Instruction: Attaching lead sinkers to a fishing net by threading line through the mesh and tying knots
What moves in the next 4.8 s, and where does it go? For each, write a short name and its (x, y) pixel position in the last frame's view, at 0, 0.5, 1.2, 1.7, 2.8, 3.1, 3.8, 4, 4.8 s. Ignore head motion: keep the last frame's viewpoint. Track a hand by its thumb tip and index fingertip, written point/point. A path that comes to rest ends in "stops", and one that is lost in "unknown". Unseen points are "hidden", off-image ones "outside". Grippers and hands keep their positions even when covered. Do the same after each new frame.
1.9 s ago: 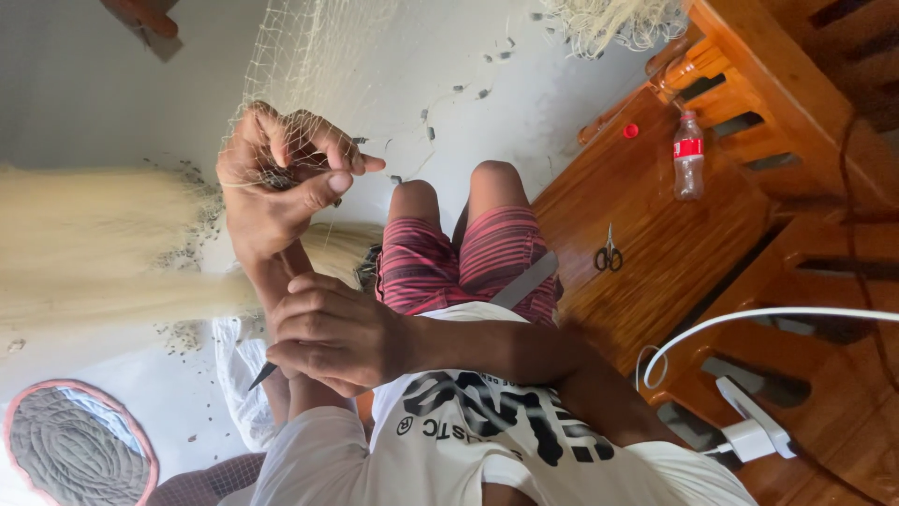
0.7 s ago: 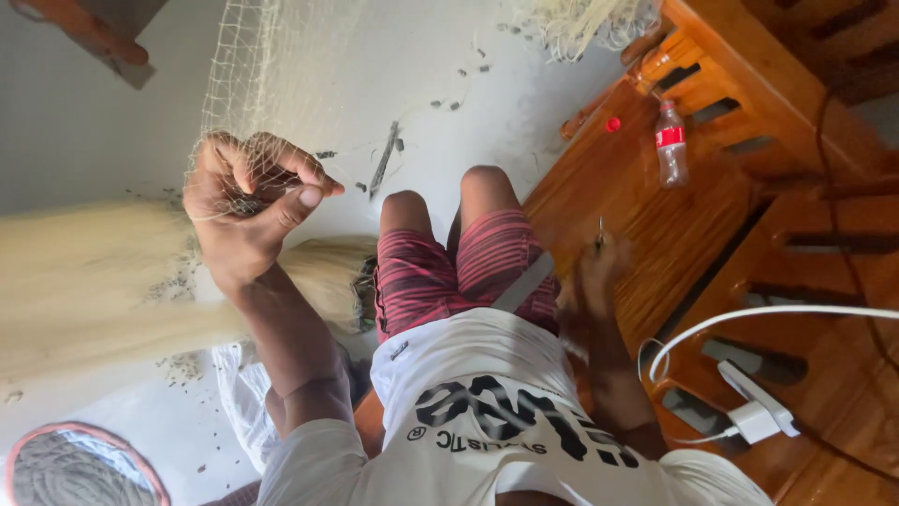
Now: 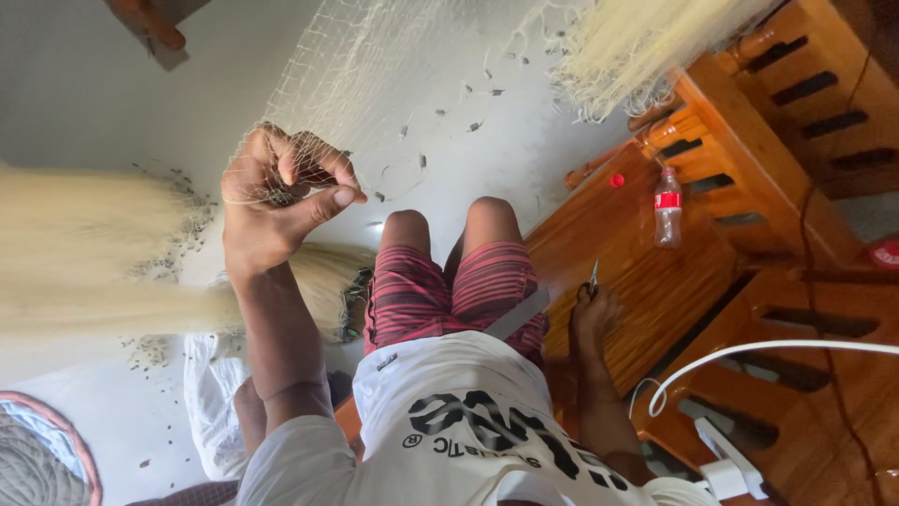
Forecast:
black-handled scissors: (593, 281) (561, 237) (385, 201) (378, 189) (387, 185) (391, 184) (576, 300) (575, 306) (568, 309)
nylon fishing net with lead sinkers: (316, 98) (324, 90) (315, 86) (314, 85) (314, 89) (314, 92) (351, 35) (375, 30) (404, 60)
left hand: (366, 193)/(304, 190) (362, 190)/(301, 185) (351, 189)/(289, 181) (350, 191)/(288, 183) (346, 191)/(284, 183) (348, 193)/(287, 183) (353, 182)/(295, 178) (367, 182)/(309, 175) (417, 198)/(356, 191)
right hand: (588, 286)/(595, 285) (564, 261)/(562, 251) (438, 223)/(407, 185) (430, 216)/(403, 181) (427, 210)/(414, 171) (427, 209)/(415, 171) (572, 298)/(578, 299) (569, 309)/(574, 309) (358, 231)/(348, 221)

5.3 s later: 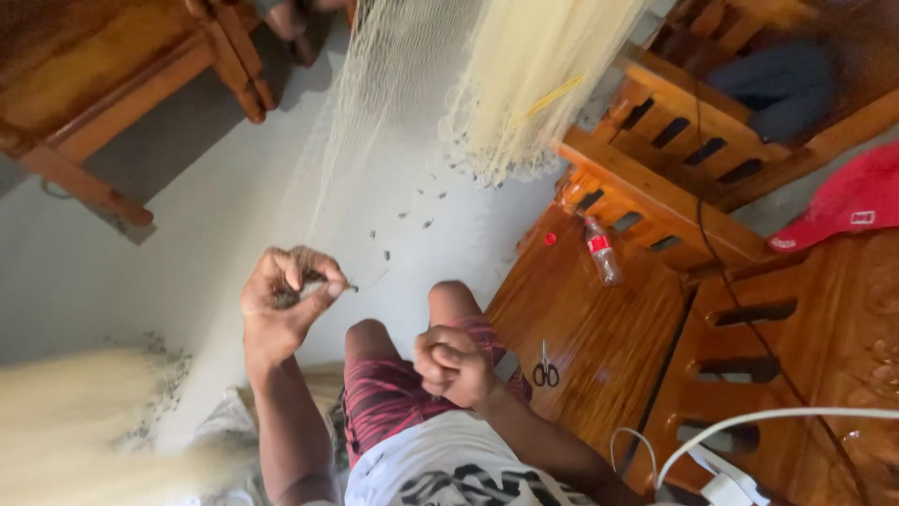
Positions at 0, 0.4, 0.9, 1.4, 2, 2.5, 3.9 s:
dark netting needle: hidden (412, 376) hidden hidden hidden hidden (503, 329)
nylon fishing net with lead sinkers: (337, 155) (416, 177) (407, 174) (360, 166) (322, 147) (275, 152) (424, 146)
left hand: (343, 287)/(300, 291) (408, 319)/(403, 295) (457, 313)/(440, 252) (362, 254)/(337, 238) (290, 258)/(242, 230) (221, 296)/(191, 230) (440, 324)/(405, 216)
right hand: (434, 351)/(412, 345) (434, 309)/(399, 291) (423, 341)/(411, 335) (483, 340)/(467, 343) (407, 349)/(383, 337) (385, 377)/(359, 373) (527, 313)/(522, 286)

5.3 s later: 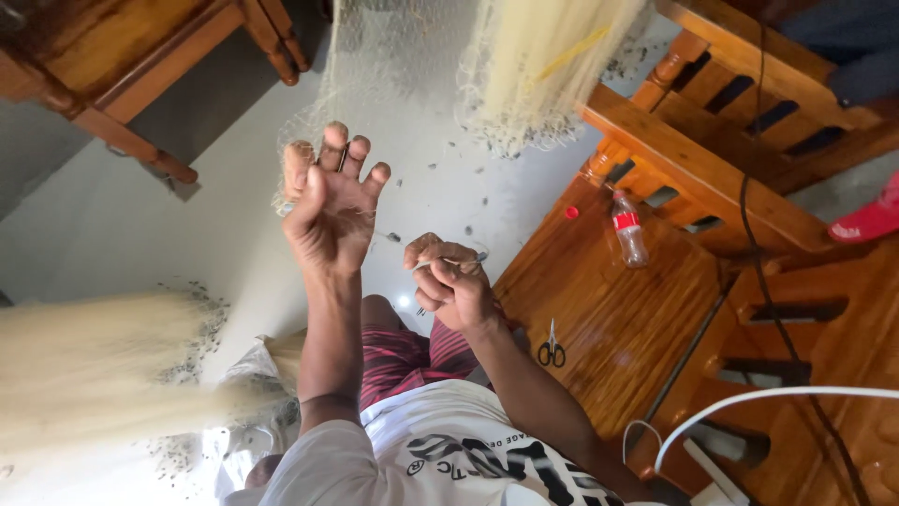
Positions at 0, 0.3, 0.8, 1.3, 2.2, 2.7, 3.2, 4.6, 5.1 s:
dark netting needle: (433, 292) (426, 287) hidden hidden (475, 196) (506, 172) hidden hidden hidden
nylon fishing net with lead sinkers: (344, 105) (334, 88) (313, 80) (286, 61) (422, 81) (398, 58) (395, 76) (343, 126) (336, 124)
left hand: (314, 176)/(309, 176) (319, 144)/(302, 180) (288, 132)/(280, 173) (266, 124)/(259, 155) (395, 133)/(427, 113) (353, 109)/(379, 144) (394, 133)/(373, 151) (374, 176)/(335, 197) (367, 172)/(328, 200)
right hand: (434, 265)/(421, 257) (435, 245)/(416, 228) (391, 289)/(383, 294) (423, 223)/(416, 205) (445, 117)/(445, 105) (484, 128)/(476, 129) (458, 151)/(450, 124) (439, 185)/(430, 119) (435, 178)/(414, 152)

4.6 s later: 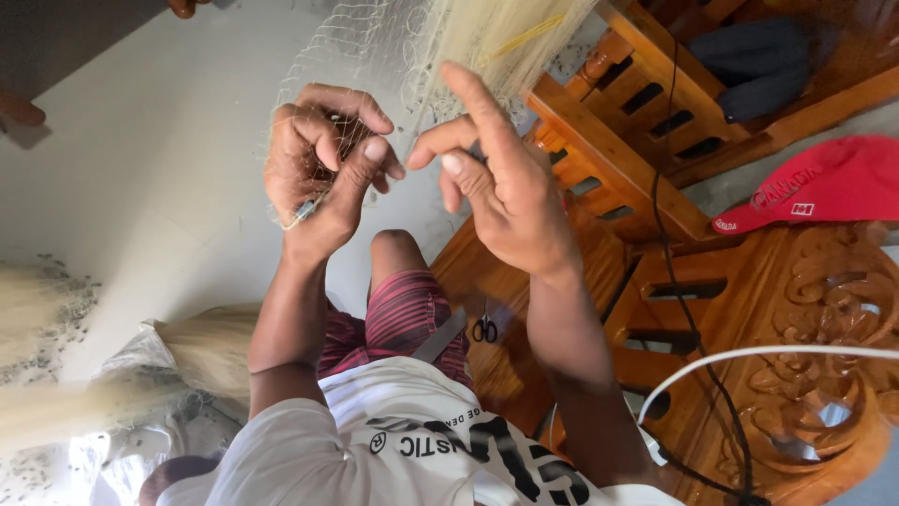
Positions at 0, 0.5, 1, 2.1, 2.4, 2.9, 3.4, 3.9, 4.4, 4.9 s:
dark netting needle: hidden hidden hidden hidden hidden hidden (625, 153) (632, 155) (613, 134) (417, 143)
nylon fishing net with lead sinkers: (344, 77) (337, 73) (340, 77) (335, 79) (328, 83) (308, 86) (299, 81) (306, 77) (303, 74) (309, 70)
left hand: (376, 141)/(327, 162) (368, 136)/(319, 165) (397, 144)/(339, 168) (386, 135)/(318, 157) (379, 138)/(313, 157) (362, 142)/(296, 163) (353, 135)/(285, 157) (356, 137)/(288, 156) (353, 136)/(288, 161) (355, 144)/(286, 180)
right hand: (452, 159)/(453, 83) (433, 150)/(419, 119) (446, 158)/(439, 143) (535, 116)/(520, 131) (560, 120)/(551, 129) (603, 115)/(589, 131) (632, 114)/(617, 135) (643, 115)/(628, 137) (593, 141)/(594, 97) (431, 138)/(415, 121)

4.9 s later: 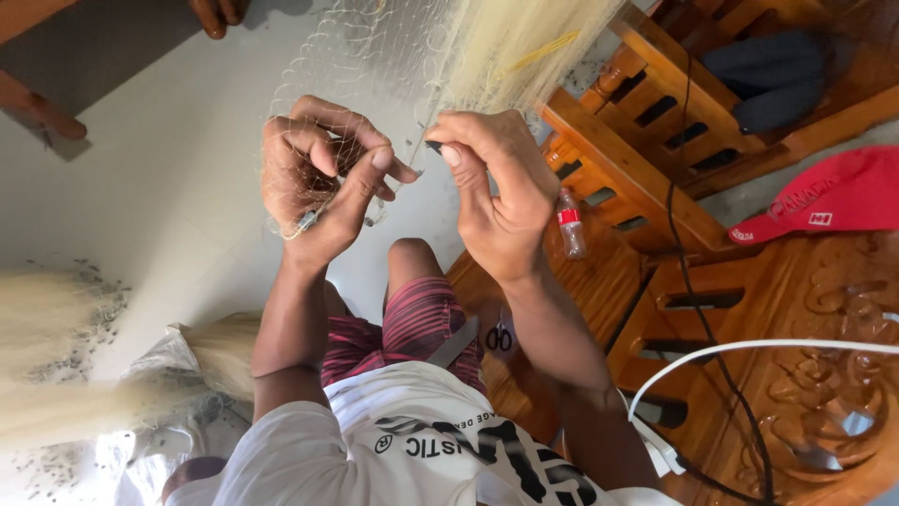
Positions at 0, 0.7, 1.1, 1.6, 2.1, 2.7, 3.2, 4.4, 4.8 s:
dark netting needle: (441, 148) (461, 159) (465, 156) (472, 156) (457, 162) (451, 138) (587, 216) (468, 159) (476, 169)
nylon fishing net with lead sinkers: (344, 82) (363, 81) (380, 78) (402, 80) (390, 85) (380, 84) (370, 75) (363, 76) (350, 77)
left hand: (383, 149)/(320, 182) (408, 156)/(335, 154) (435, 160)/(364, 147) (448, 162)/(380, 155) (436, 162)/(366, 160) (440, 147)/(371, 147) (423, 137)/(353, 135) (414, 142)/(341, 134) (409, 133)/(334, 126)
right hand: (453, 143)/(439, 127) (459, 156)/(477, 141) (464, 168)/(479, 147) (458, 159)/(455, 138) (459, 215)/(457, 208) (453, 149)/(543, 108) (561, 222)/(573, 202) (469, 155)/(466, 122) (479, 181)/(480, 161)

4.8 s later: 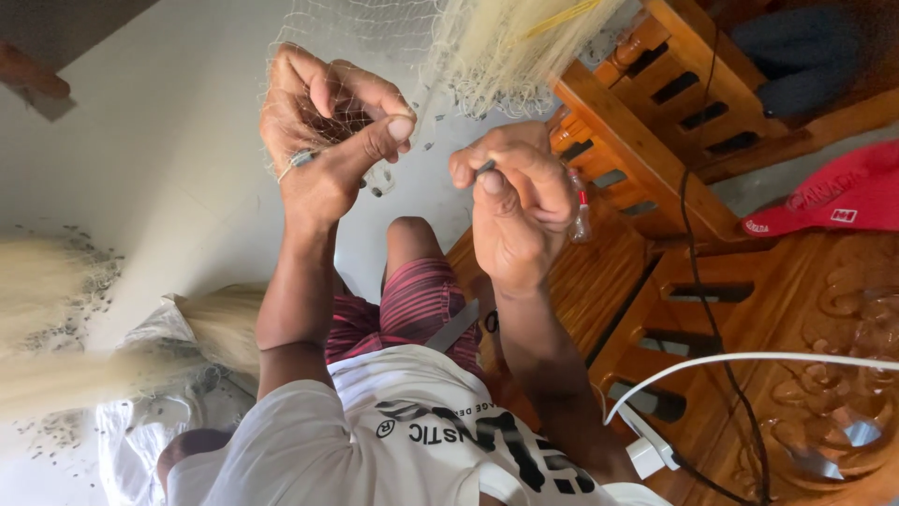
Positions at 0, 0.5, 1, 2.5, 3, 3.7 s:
dark netting needle: (486, 167) (499, 147) (600, 234) (574, 198) (599, 178) (591, 176)
nylon fishing net with lead sinkers: (344, 53) (350, 61) (333, 63) (348, 84) (392, 95) (431, 39)
left hand: (411, 120)/(325, 110) (416, 125)/(334, 123) (399, 129)/(312, 129) (393, 140)/(422, 86) (422, 82)/(469, 98) (445, 91)/(439, 106)
right hand: (489, 180)/(491, 159) (515, 169)/(514, 148) (619, 226)/(608, 210) (543, 214)/(533, 212) (568, 190)/(561, 188) (566, 187)/(559, 187)

